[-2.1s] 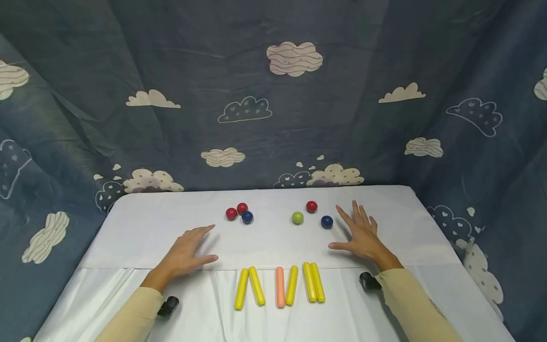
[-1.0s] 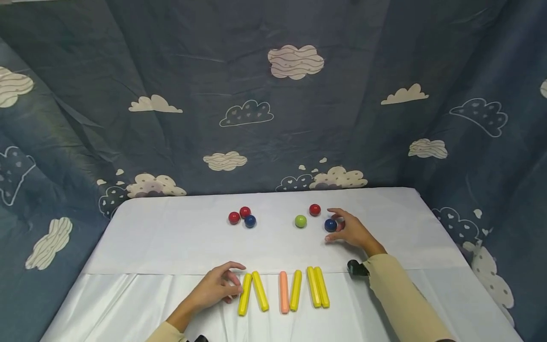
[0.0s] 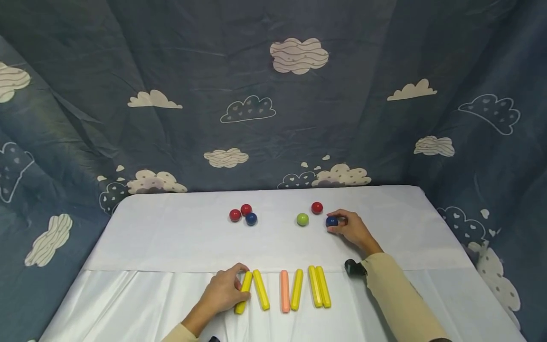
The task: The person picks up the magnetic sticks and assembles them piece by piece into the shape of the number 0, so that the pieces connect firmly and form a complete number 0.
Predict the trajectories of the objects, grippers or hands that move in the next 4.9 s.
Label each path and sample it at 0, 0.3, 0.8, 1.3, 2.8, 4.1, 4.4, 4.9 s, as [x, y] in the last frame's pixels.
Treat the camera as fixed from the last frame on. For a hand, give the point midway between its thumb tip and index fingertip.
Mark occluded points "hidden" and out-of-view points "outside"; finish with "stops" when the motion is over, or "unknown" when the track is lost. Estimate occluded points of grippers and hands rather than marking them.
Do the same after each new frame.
yellow magnetic stick: [244, 292] [241, 288] [252, 254] [277, 216] [281, 203] stops
blue magnetic ball: [331, 222] [332, 223] [332, 223] [332, 223] [308, 196] [299, 205] stops
left hand: [258, 282] [255, 278] [264, 251] [289, 215] [291, 203] [289, 203] [276, 206] [263, 221]
right hand: [335, 221] [335, 221] [335, 221] [336, 221] [315, 196] [305, 202] stops

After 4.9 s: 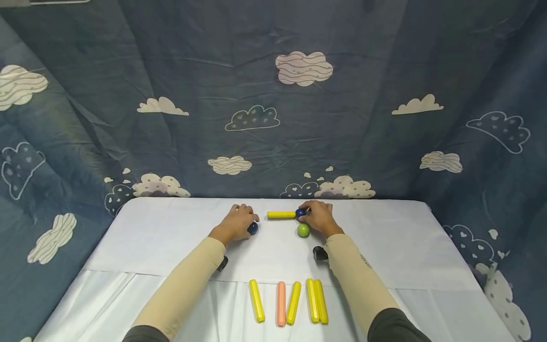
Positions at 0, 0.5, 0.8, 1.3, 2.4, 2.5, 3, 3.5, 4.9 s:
blue magnetic ball: [252, 228] [255, 218] [257, 213] stops
yellow magnetic stick: [257, 300] [257, 300] [257, 300] [257, 300] [257, 300] [257, 300] [257, 303] [253, 299] [258, 243]
left hand: [263, 229] [264, 218] [267, 214] [271, 214] [268, 286] [270, 287] [269, 295] [264, 290] [266, 238]

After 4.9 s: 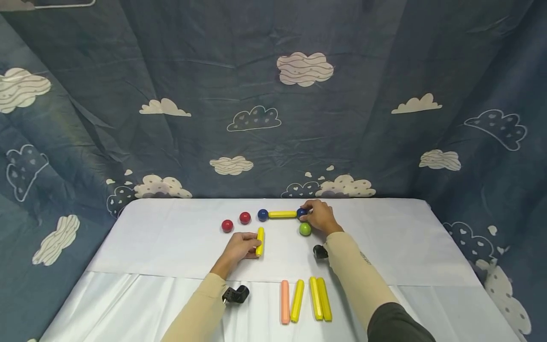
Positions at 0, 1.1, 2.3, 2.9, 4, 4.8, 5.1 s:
yellow magnetic stick: [261, 242] [261, 231] stops
red magnetic ball: [244, 218] [244, 218] [244, 218] [245, 218] [245, 243] [256, 253] [259, 250]
left hand: [268, 238] [269, 227] [256, 212] [255, 218] [256, 242] [270, 251] [272, 248]

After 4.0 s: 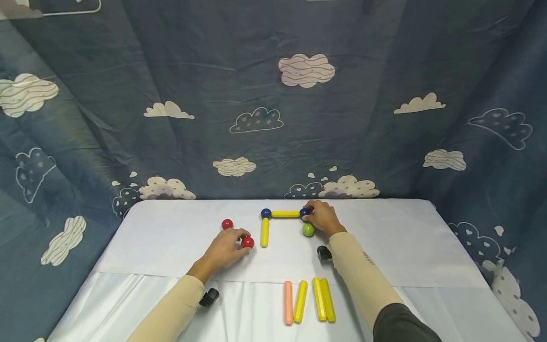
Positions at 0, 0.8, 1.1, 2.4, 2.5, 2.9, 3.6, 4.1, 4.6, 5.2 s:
red magnetic ball: [248, 243] [259, 254] [262, 251] stops
pink magnetic stick: [288, 302] [288, 302] [288, 302] [288, 302] [288, 302] [288, 302] [288, 302] [288, 302] [288, 301] [274, 291]
left hand: [259, 242] [273, 252] [275, 249] [272, 247] [272, 247] [262, 237] [267, 254] [298, 287] [301, 290] [288, 278]

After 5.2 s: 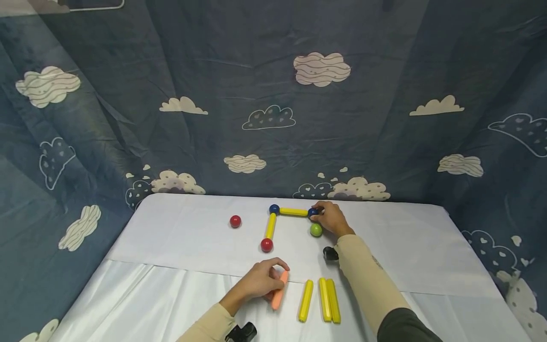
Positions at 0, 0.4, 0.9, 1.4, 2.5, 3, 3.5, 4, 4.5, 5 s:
pink magnetic stick: [280, 290] [265, 274] [264, 267] stops
red magnetic ball: [235, 221] [235, 221] [235, 221] [235, 221] [234, 222] [238, 240] [243, 273] [257, 299] stops
left hand: [294, 277] [276, 261] [272, 255] [266, 250] [247, 222] [250, 241] [255, 273] [268, 295] [271, 290] [271, 282]

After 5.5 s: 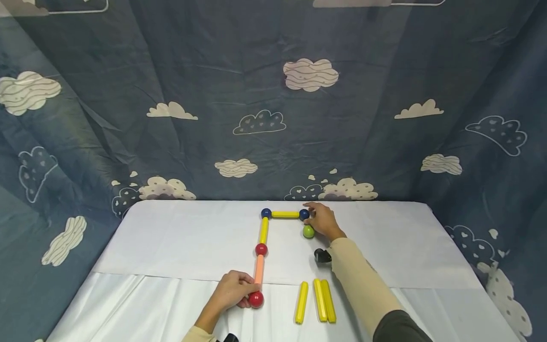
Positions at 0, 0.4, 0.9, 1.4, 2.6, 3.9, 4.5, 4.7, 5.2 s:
yellow magnetic stick: [302, 302] [302, 302] [301, 302] [293, 296] [282, 302] stops
green magnetic ball: [309, 232] [309, 232] [309, 232] [309, 232] [309, 232] [308, 232] [305, 253] [304, 262] [306, 293]
right hand: [312, 212] [309, 224] [305, 299] [300, 295] [291, 293] [309, 232] [309, 253] [307, 262] [308, 296]

